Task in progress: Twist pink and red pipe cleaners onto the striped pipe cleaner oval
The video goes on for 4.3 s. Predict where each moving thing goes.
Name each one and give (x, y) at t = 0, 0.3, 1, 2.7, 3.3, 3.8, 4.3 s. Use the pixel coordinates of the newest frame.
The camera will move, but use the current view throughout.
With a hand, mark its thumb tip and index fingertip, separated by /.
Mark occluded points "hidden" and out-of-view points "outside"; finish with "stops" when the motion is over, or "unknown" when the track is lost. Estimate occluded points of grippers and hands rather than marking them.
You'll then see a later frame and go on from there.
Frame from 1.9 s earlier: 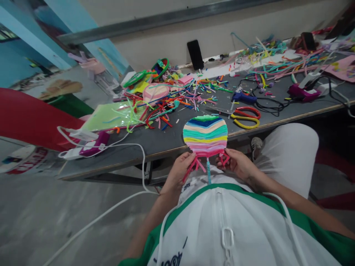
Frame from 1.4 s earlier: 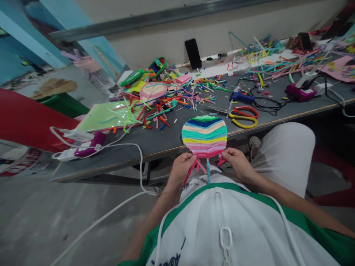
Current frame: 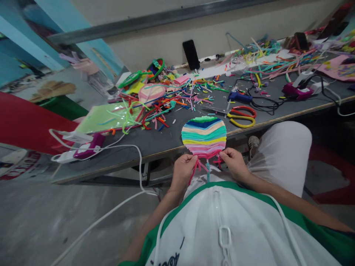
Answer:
striped pipe cleaner oval: (204, 137) (204, 138) (202, 137) (204, 121) stops
left hand: (198, 156)/(197, 161) (198, 156)/(198, 160) (195, 155)/(196, 154) (210, 146)/(222, 149) (208, 161)/(215, 153) (200, 155)/(218, 153) (206, 160)/(218, 153)

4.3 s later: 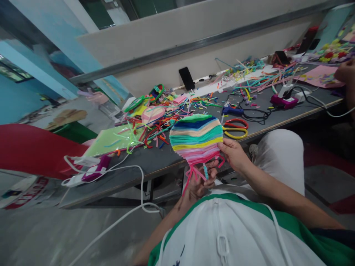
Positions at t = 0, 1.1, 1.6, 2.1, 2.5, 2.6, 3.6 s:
striped pipe cleaner oval: (197, 139) (203, 135) (198, 141) (193, 148) stops
right hand: (219, 144)/(214, 141) (223, 140)/(218, 138) (219, 143)/(214, 144) (212, 159)/(213, 160) (212, 160)/(212, 158) (212, 160)/(212, 158) (211, 162)/(213, 164)

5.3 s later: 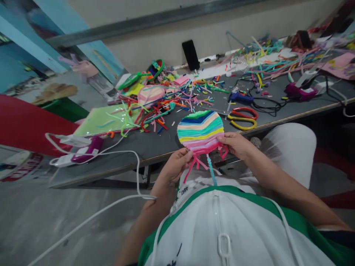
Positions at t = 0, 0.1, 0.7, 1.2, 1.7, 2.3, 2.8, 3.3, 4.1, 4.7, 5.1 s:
striped pipe cleaner oval: (201, 133) (205, 127) (203, 132) (203, 133) (203, 133) (192, 139) (183, 138) (188, 139) (187, 140) (192, 140) (184, 137)
left hand: (193, 153)/(196, 153) (190, 150)/(196, 148) (207, 158)/(209, 157) (208, 158)/(209, 157) (197, 174)/(198, 160) (201, 157)/(199, 144) (193, 154)/(188, 142) (197, 156)/(193, 142) (197, 156)/(195, 144) (196, 158)/(197, 148) (193, 154)/(187, 141)
right hand: (217, 138)/(215, 140) (219, 133)/(217, 134) (217, 141)/(215, 140) (217, 141)/(215, 142) (220, 140)/(218, 140) (214, 147)/(208, 144) (213, 150)/(209, 152) (211, 159)/(209, 156) (208, 162)/(205, 156) (214, 168)/(204, 167) (209, 158)/(208, 155)

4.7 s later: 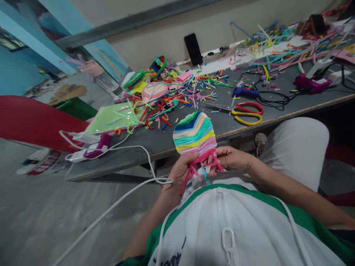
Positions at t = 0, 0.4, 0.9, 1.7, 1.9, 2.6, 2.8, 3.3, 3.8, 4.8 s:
striped pipe cleaner oval: (195, 136) (187, 133) (190, 132) (157, 149) (148, 157) (179, 128) (180, 129) (186, 130) (188, 133) (183, 132)
left hand: (200, 154)/(200, 144) (196, 150)/(190, 136) (199, 148)/(195, 137) unknown
right hand: (217, 164)/(208, 163) (213, 153)/(211, 151) (214, 155)/(212, 152) (200, 176)/(191, 180) (200, 184)/(190, 191) (209, 148)/(210, 151) (209, 149)/(209, 149) (210, 145)/(208, 145) (212, 149)/(211, 151) (213, 149)/(214, 150)

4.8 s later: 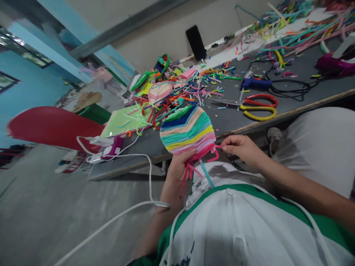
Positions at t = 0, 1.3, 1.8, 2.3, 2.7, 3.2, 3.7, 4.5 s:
striped pipe cleaner oval: (188, 132) (193, 134) (198, 134) (202, 133) stops
left hand: (196, 149)/(191, 137) (204, 149)/(198, 137) (206, 150)/(203, 139) (198, 155)/(199, 158) (203, 160)/(204, 161) (202, 151)/(206, 157) (199, 157)/(202, 162) (202, 156)/(204, 161)
right hand: (221, 149)/(222, 149) (218, 147)/(219, 152) (216, 148)/(216, 149) (218, 145)/(220, 148) (217, 145)/(220, 148) (218, 146)/(219, 147) (217, 145)/(219, 147) (220, 141)/(221, 148)

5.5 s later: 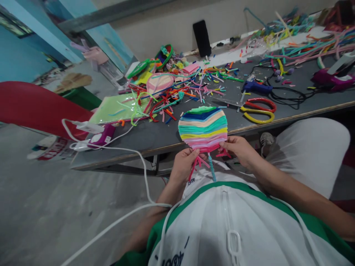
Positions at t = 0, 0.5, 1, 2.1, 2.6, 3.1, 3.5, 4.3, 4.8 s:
striped pipe cleaner oval: (203, 129) (203, 129) (203, 130) (155, 116) (152, 114) (135, 107) (103, 104) (158, 122) (138, 123)
scissors with red and yellow handles: (249, 109) (249, 109) (249, 109) (245, 110) (273, 103) (247, 165) (244, 165) (231, 160) (227, 156)
left hand: (201, 150)/(202, 154) (203, 154)/(201, 150) (201, 151)/(201, 148) (161, 132)/(158, 125) (152, 130)/(155, 127) (147, 126)/(151, 123) (148, 134)/(129, 123) (161, 134)/(170, 132) (161, 136)/(158, 132)
right hand: (219, 144)/(219, 146) (218, 144)/(220, 143) (218, 145)/(218, 143) (258, 113)/(247, 99) (259, 121)/(253, 105) (240, 170)/(230, 159) (239, 169)/(231, 157) (235, 165)/(224, 150) (230, 160)/(221, 146)

